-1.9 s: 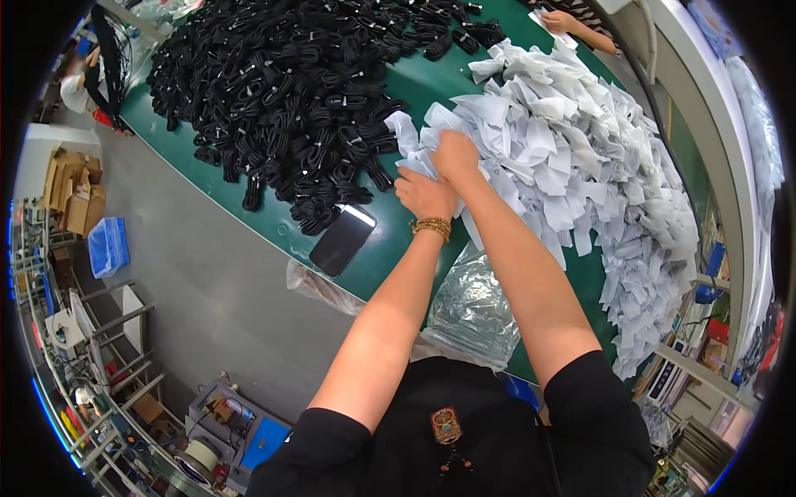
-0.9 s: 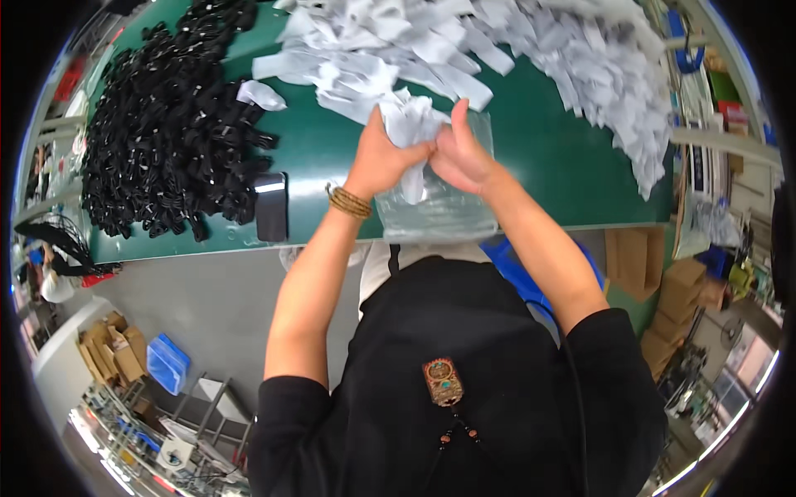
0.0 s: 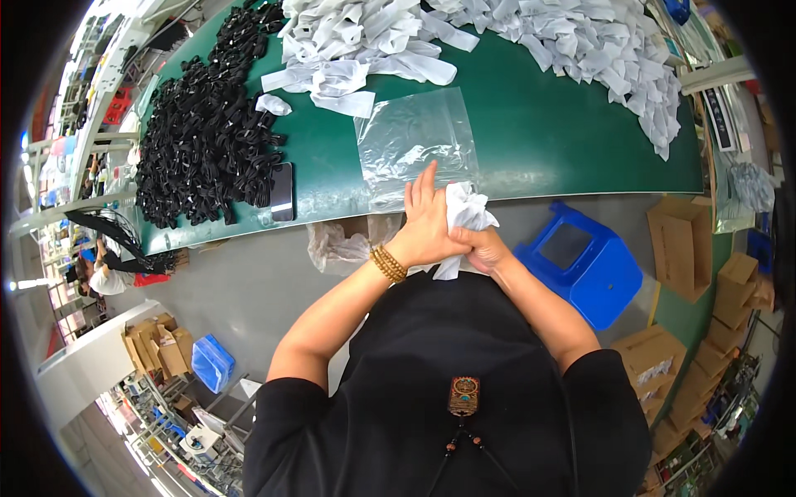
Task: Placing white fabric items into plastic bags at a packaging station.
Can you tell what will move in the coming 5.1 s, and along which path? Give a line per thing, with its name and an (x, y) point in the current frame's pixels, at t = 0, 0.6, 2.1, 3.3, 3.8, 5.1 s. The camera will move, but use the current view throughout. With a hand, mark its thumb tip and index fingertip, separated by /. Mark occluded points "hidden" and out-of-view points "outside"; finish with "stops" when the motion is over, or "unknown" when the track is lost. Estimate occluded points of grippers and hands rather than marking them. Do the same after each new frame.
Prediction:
clear plastic bag: (417, 143) (399, 124) (416, 132) stops
bunch of white fabric pieces: (466, 217) (407, 172) (340, 100) hidden hidden hidden
bunch of white fabric pieces: hidden hidden hidden (269, 117) (435, 54) hidden
left hand: (467, 241)/(452, 183) (369, 168)/(373, 159) (256, 107)/(259, 97) (261, 119)/(272, 109) (372, 154)/(352, 128) (267, 136)/(259, 124)
right hand: (453, 229)/(445, 200) (383, 172)/(394, 154) (377, 86)/(378, 78) (264, 123)/(272, 111) (414, 104)/(411, 73) (304, 111)/(308, 107)

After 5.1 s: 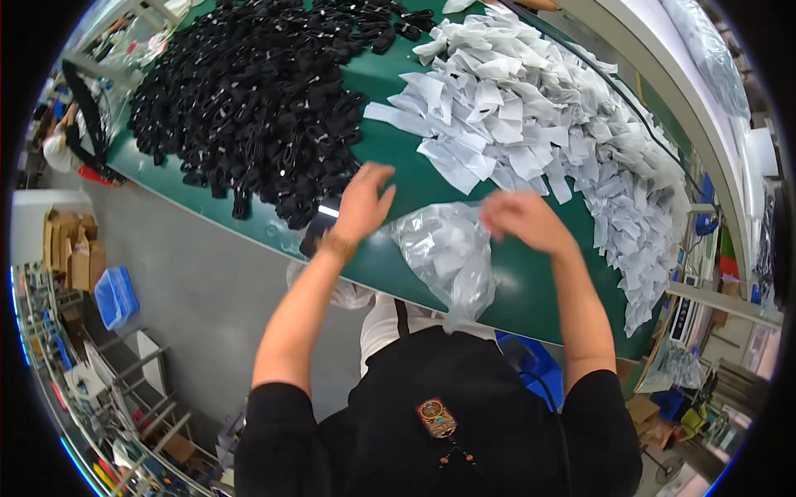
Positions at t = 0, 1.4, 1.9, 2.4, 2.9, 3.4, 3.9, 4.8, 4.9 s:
clear plastic bag: (448, 255) (448, 255) (448, 255) (448, 255) (454, 244) (473, 247) (496, 248) (472, 274) (472, 274)
bunch of white fabric pieces: hidden (398, 135) (492, 222) (504, 367) (469, 307) hidden hidden hidden hidden
left hand: (397, 195)/(396, 172) (388, 134)/(381, 126) (521, 257)/(514, 200) (517, 388)/(512, 347) (481, 332)/(487, 311) (512, 265)/(523, 234) (515, 279)/(517, 228) (521, 285)/(501, 281) (506, 139)/(495, 160)
right hand: (491, 237)/(484, 226) (400, 148)/(411, 118) (479, 280)/(507, 182) (512, 391)/(529, 325) (508, 335)/(515, 331) (539, 318)/(543, 310) (566, 284)/(565, 284) (508, 180)/(529, 174) (510, 181)/(532, 170)

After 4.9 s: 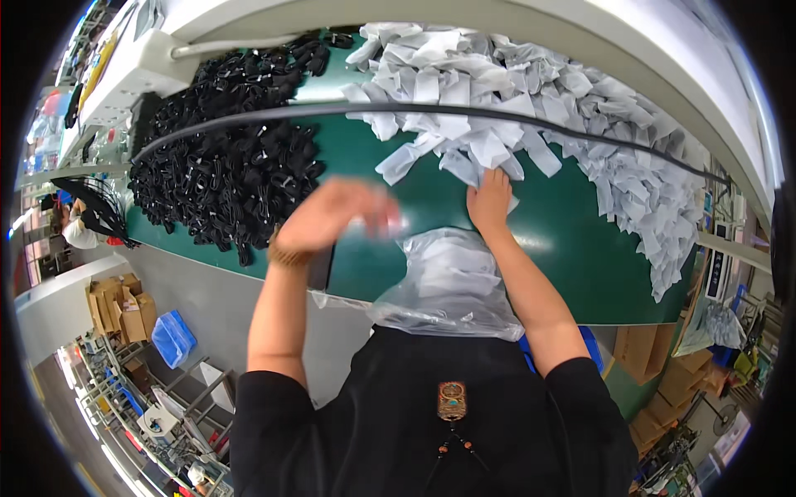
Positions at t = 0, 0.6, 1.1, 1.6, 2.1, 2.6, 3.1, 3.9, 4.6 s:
clear plastic bag: (448, 283) (448, 283) (448, 283) (448, 283) (448, 283) (440, 282) (437, 275) (433, 270) (433, 280)
bunch of white fabric pieces: hidden (461, 182) (382, 178) (389, 190) (418, 194) (436, 376) (412, 324) hidden hidden
left hand: (382, 205)/(387, 221) (371, 113)/(353, 99) (349, 223)/(347, 210) (371, 193)/(366, 177) (360, 198)/(394, 170) (381, 345)/(394, 332) (380, 367)/(380, 361) (378, 358)/(389, 352) (352, 101)/(341, 106)
right hand: (465, 186)/(487, 167) (443, 199)/(437, 178) (386, 186)/(375, 175) (378, 196)/(383, 175) (400, 208)/(406, 174) (428, 417)/(442, 350) (417, 349)/(403, 302) (422, 315)/(416, 303) (394, 169)/(391, 153)

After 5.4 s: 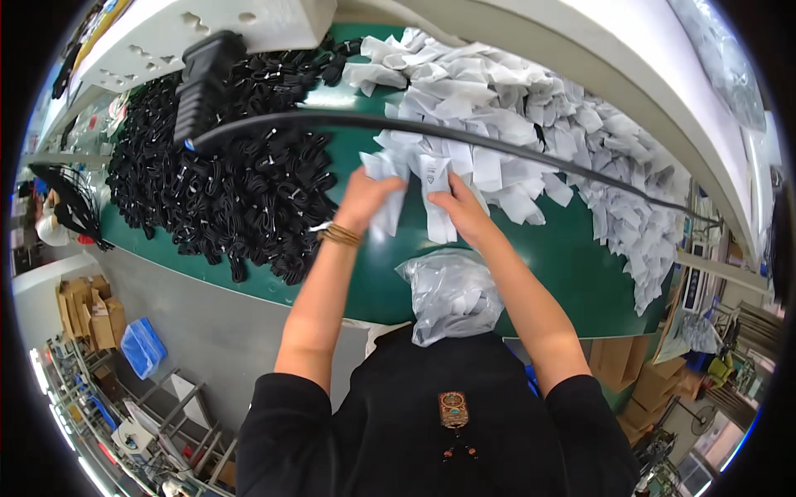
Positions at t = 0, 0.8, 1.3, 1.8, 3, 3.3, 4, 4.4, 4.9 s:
clear plastic bag: (450, 296) (450, 296) (463, 293) (478, 289) (484, 307) stops
bunch of white fabric pieces: (410, 186) (457, 219) (519, 322) (494, 299) hidden hidden hidden hidden hidden
bunch of white fabric pieces: hidden hidden hidden hidden hidden hidden hidden (435, 171) (411, 205)
left hand: (400, 181)/(399, 170) (493, 247)/(491, 210) (512, 339)/(525, 316) (509, 307)/(513, 296) (481, 285)/(477, 256) (479, 145)/(449, 142) (473, 165)/(450, 154) (445, 158)/(438, 154) (415, 191)/(416, 186)
right hand: (432, 197)/(430, 174) (481, 252)/(511, 203) (507, 339)/(500, 327) (537, 345)/(538, 341) (557, 268)/(556, 260) (486, 147)/(499, 153) (484, 148)/(498, 153) (492, 150)/(500, 152) (458, 194)/(472, 173)

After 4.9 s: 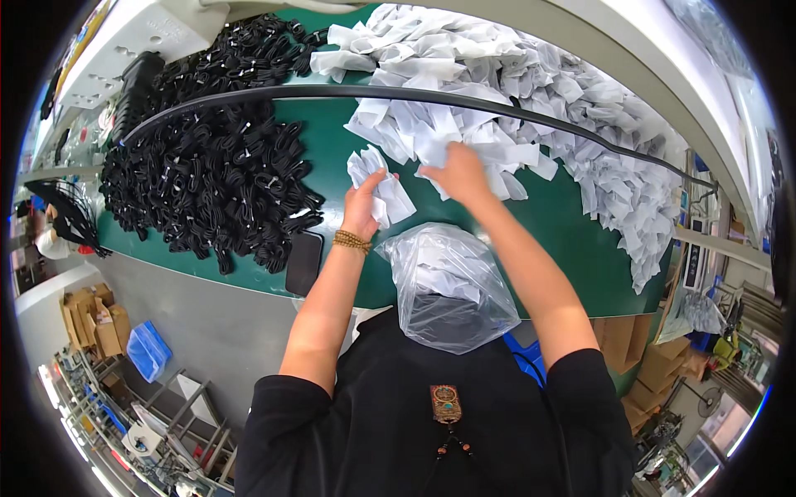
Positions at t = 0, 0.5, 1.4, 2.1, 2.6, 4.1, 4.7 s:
bunch of white fabric pieces: (379, 186) (379, 200) (358, 264) (369, 305) (378, 311) hidden hidden
bunch of white fabric pieces: (454, 155) (494, 196) (422, 313) hidden hidden hidden hidden
left hand: (381, 171)/(385, 167) (384, 188)/(388, 177) (362, 277)/(380, 228) (378, 306)/(385, 295) (389, 322)/(391, 306) (361, 163)/(354, 169) (367, 168)/(345, 152)
right hand: (429, 172)/(444, 151) (487, 205)/(483, 189) (443, 318)/(423, 291) (473, 312)/(446, 295) (424, 300)/(412, 272) (431, 245)/(424, 217) (391, 139)/(410, 120)

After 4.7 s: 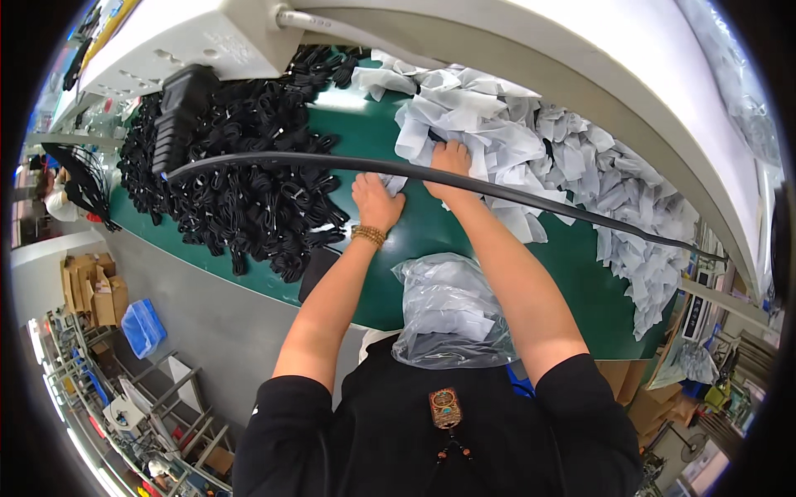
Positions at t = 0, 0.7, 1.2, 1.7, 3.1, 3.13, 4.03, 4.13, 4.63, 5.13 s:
clear plastic bag: (450, 311) (450, 311) (458, 344) (465, 308) (461, 314) (461, 314) (461, 314) (461, 314) (461, 314) (454, 296)
bunch of white fabric pieces: (420, 168) (452, 219) (476, 323) (469, 317) hidden hidden hidden hidden hidden hidden
bunch of white fabric pieces: hidden hidden hidden hidden hidden hidden (483, 233) (484, 243) (535, 294) (438, 359)
left hand: (396, 194)/(376, 175) (467, 238)/(459, 193) (465, 358)/(487, 291) (480, 334)/(505, 308) (426, 117)/(397, 107) (429, 121)/(401, 108) (475, 254)/(461, 220) (478, 251)/(466, 216) (481, 272)/(498, 237) (410, 350)/(409, 321)
right hand: (423, 169)/(443, 152) (487, 211)/(454, 187) (485, 390)/(480, 366) (507, 388)/(507, 381) (468, 192)/(461, 174) (469, 192)/(463, 172) (484, 229)/(485, 205) (494, 232)/(495, 206) (507, 314)/(529, 266) (455, 382)/(438, 339)

